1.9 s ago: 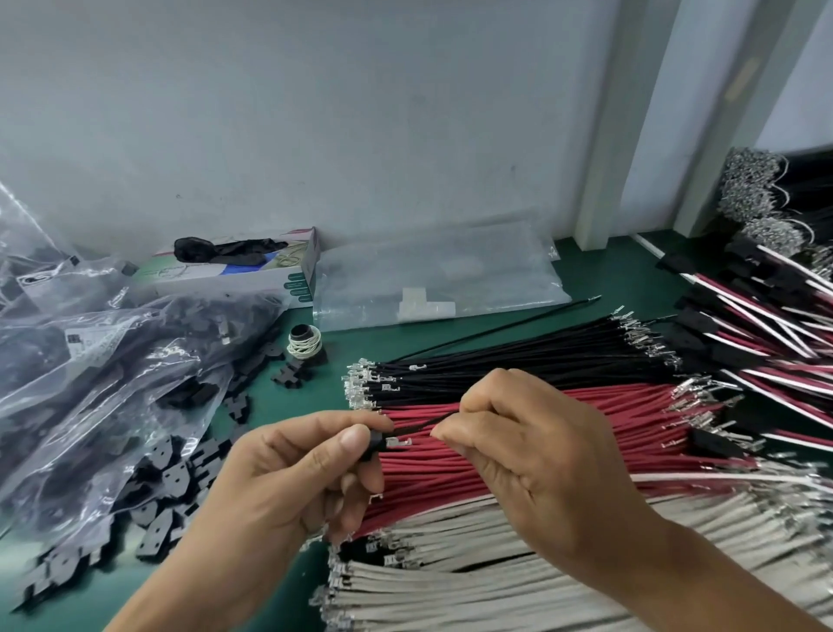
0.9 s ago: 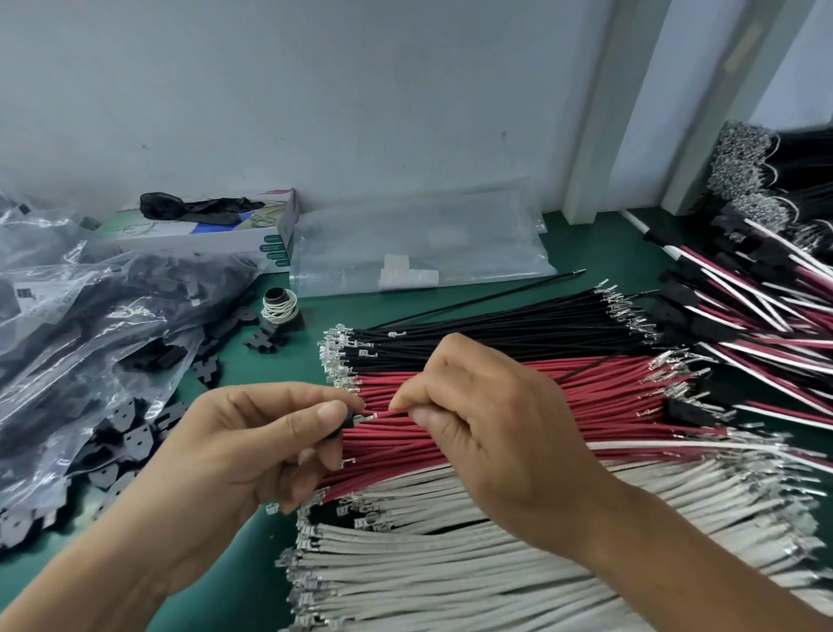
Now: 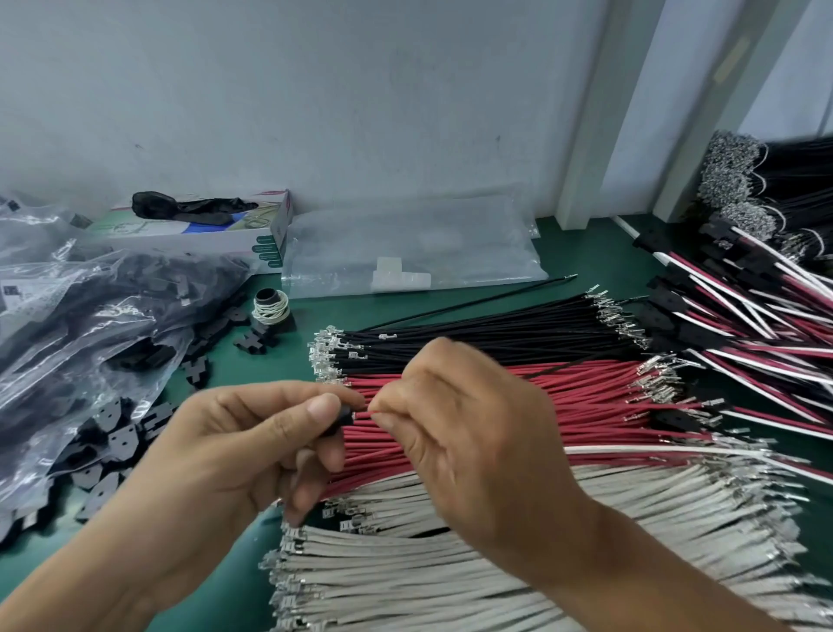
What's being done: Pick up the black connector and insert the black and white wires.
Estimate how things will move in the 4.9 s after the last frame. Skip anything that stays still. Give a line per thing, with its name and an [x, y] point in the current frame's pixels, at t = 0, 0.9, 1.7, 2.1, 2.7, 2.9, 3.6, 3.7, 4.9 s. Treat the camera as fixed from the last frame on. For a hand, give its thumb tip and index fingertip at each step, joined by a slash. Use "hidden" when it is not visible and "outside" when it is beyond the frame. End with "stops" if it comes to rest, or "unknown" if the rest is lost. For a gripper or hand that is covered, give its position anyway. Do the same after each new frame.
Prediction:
black connector: [340, 417] [319, 405] [321, 402] [324, 412] [327, 421] [326, 430] hidden hidden hidden
black wire: [534, 374] [501, 400] [499, 391] [525, 381] [523, 382] [513, 393] hidden hidden hidden
red wire: [501, 417] [482, 407] [486, 411] [487, 412] [486, 417] [488, 421] outside hidden hidden
white wire: hidden hidden [506, 427] [507, 430] [506, 432] [509, 438] outside hidden hidden
left hand: [328, 422]/[348, 404] [343, 423]/[344, 393] [333, 432]/[340, 394] [337, 446]/[348, 406] [344, 448]/[353, 414] [349, 455]/[360, 422] [215, 376]/[200, 356] [218, 377]/[196, 380] [259, 384]/[240, 384]
right hand: [386, 385]/[392, 399] [399, 492]/[411, 479] [409, 395]/[407, 402] [392, 400]/[395, 400] [382, 401]/[392, 412] [377, 404]/[390, 420] outside unknown

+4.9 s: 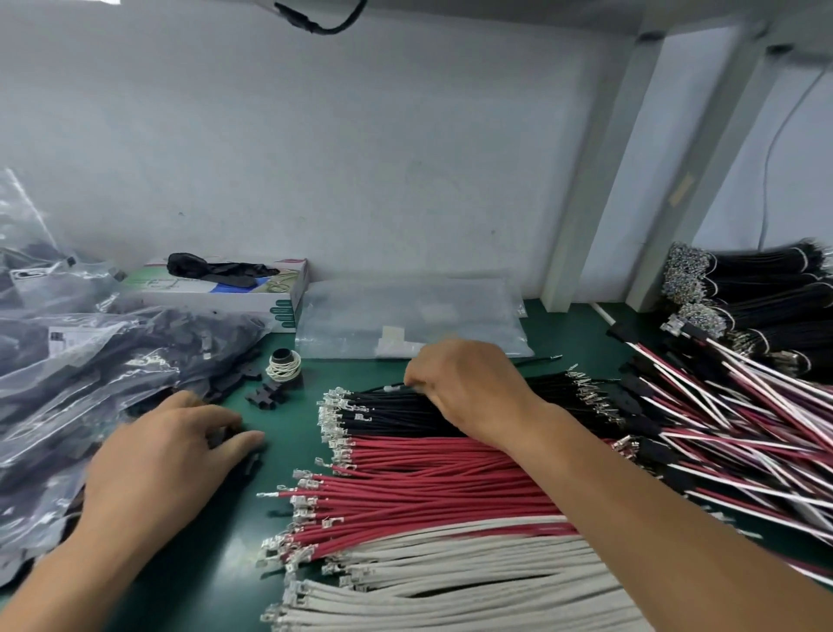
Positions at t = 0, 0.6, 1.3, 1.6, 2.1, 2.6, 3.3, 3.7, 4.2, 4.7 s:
black connector: [224, 439] [270, 409] [354, 457] [356, 463] [355, 460] [353, 463] [306, 427] [306, 426] [307, 424] [330, 435]
black wire: [501, 394] [529, 441] [509, 453] [509, 460] [507, 467] [509, 471] [476, 444] [477, 441] [475, 435] [481, 441]
red wire: hidden hidden hidden hidden hidden hidden hidden [468, 493] [481, 461] [482, 455]
left hand: [266, 439]/[249, 437] [266, 428]/[281, 384] [353, 488]/[352, 445] [354, 492]/[354, 450] [360, 488]/[357, 445] [358, 484]/[356, 442] [308, 442]/[308, 403] [310, 441]/[308, 405] [316, 440]/[306, 412] [320, 438]/[327, 430]
right hand: [424, 374]/[414, 385] [451, 427]/[442, 417] [414, 442]/[410, 438] [407, 455]/[397, 452] [406, 450]/[403, 448] [394, 440]/[396, 448] [372, 499]/[359, 477] [368, 495]/[364, 496] [414, 437]/[392, 429] [414, 428]/[404, 425]

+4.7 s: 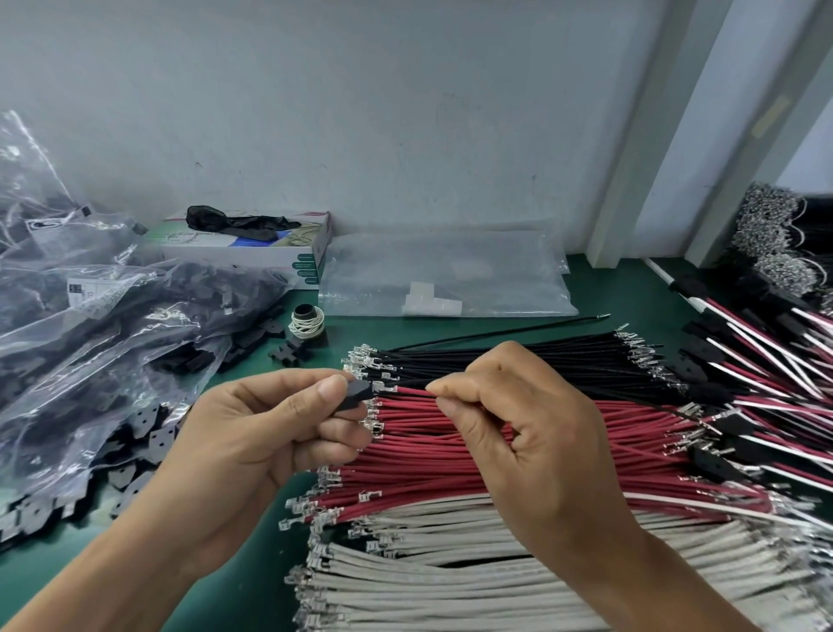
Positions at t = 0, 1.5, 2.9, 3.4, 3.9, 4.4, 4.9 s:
black connector: [354, 392] [355, 421] [365, 439] [364, 434] [503, 119] outside hidden
black wire: [527, 404] [523, 434] [537, 447] [533, 445] [623, 288] outside hidden
red wire: [527, 420] [523, 429] [538, 454] [533, 450] [623, 281] outside hidden
white wire: hidden [537, 537] [558, 474] [553, 471] [623, 270] outside hidden
black connector: hidden hidden hidden hidden hidden [252, 414] [249, 386]
left hand: [341, 395]/[352, 388] [374, 445]/[377, 400] [386, 467]/[393, 428] [382, 465]/[385, 425] [274, 360]/[273, 344] [253, 431]/[253, 407] [265, 414]/[272, 374]
right hand: [449, 388]/[436, 384] [423, 563]/[441, 549] [423, 416]/[422, 438] [409, 416]/[418, 428] [578, 256]/[560, 283] outside outside

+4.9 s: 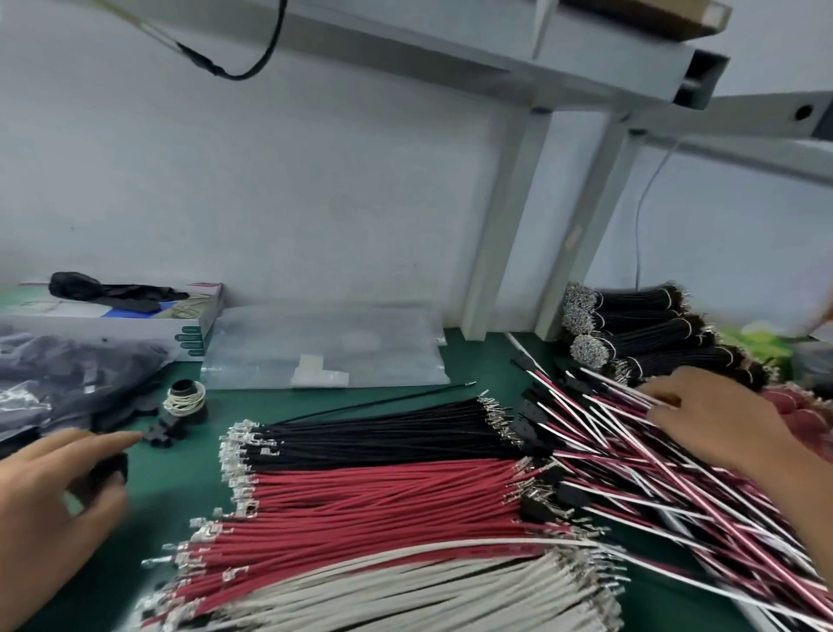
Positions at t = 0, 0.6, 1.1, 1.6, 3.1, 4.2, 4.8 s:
black connector: [104, 472] [150, 470] [178, 460] [206, 482] [218, 495] [233, 514] [210, 483]
black wire: hidden [392, 412] [408, 417] [379, 469] [392, 486] [396, 508] [382, 486]
left hand: [121, 504]/[137, 455] [162, 493]/[184, 468] [191, 486]/[191, 443] [221, 509]/[218, 466] [220, 527]/[231, 479] [240, 535]/[250, 497] [220, 501]/[230, 464]
right hand: [656, 411]/[635, 397] [313, 421]/[311, 422] [361, 417]/[328, 398] [320, 447]/[307, 444] [300, 466]/[290, 473] [273, 492]/[276, 498] [269, 542]/[281, 548]

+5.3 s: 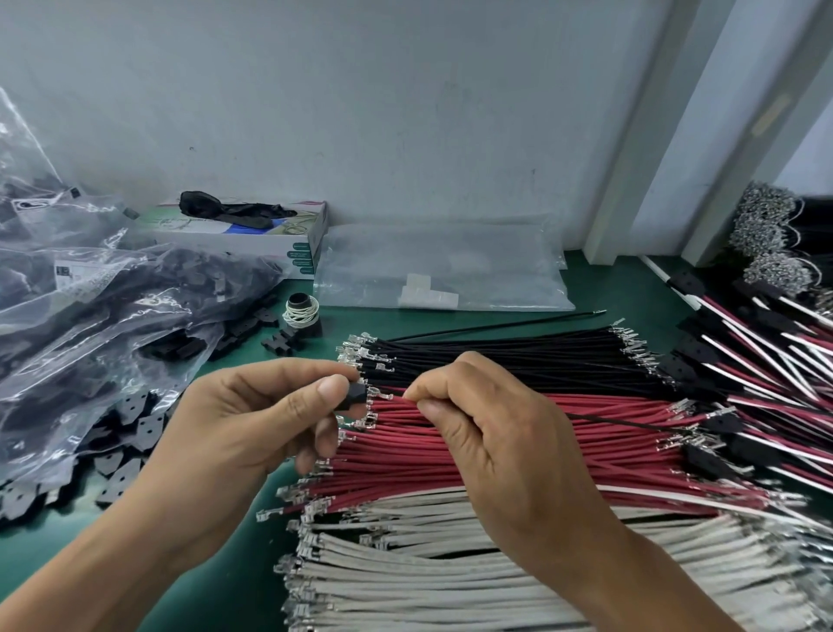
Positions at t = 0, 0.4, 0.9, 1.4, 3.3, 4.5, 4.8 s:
black connector: [351, 394] [357, 407] [360, 405] [357, 405] [341, 401] [341, 418] [335, 423]
black wire: [540, 413] [544, 425] [552, 425] [554, 418] [538, 408] [511, 432] [509, 434]
red wire: [521, 424] [525, 435] [526, 441] [527, 434] [523, 423] [504, 438] [502, 443]
left hand: [339, 399]/[347, 379] [346, 413]/[351, 383] [356, 418]/[351, 385] [352, 429]/[344, 384] [361, 430]/[370, 394] [357, 448]/[369, 418] [362, 447]/[375, 420]
right hand: [428, 385]/[409, 392] [417, 403]/[402, 415] [419, 401]/[406, 410] [405, 396]/[394, 408] [333, 540]/[304, 505] [434, 417]/[430, 434] [422, 422]/[427, 443]

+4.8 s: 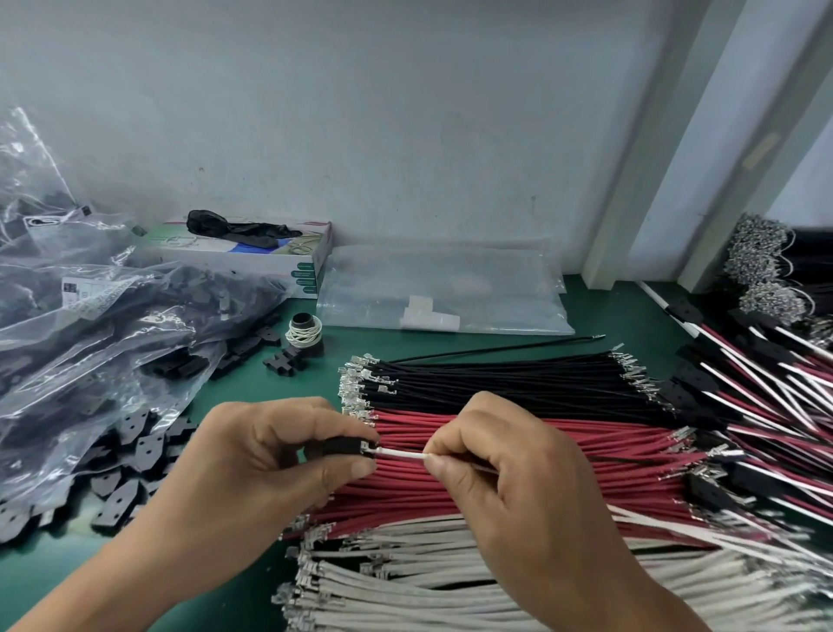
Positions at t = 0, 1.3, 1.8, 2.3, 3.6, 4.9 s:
black connector: [341, 448] [297, 367] hidden hidden hidden hidden
black wire: [514, 463] [482, 406] hidden hidden hidden hidden
red wire: [508, 472] [475, 399] hidden hidden hidden hidden
white wire: [534, 482] [475, 395] hidden hidden hidden hidden
black connector: hidden hidden hidden hidden [325, 395] [345, 433]
black wire: [495, 348] [495, 348] [495, 348] [495, 348] [529, 408] [527, 436]
left hand: [368, 474]/[380, 445] [268, 364]/[302, 354] unknown
right hand: [427, 448]/[431, 469] [472, 389]/[461, 378] unknown

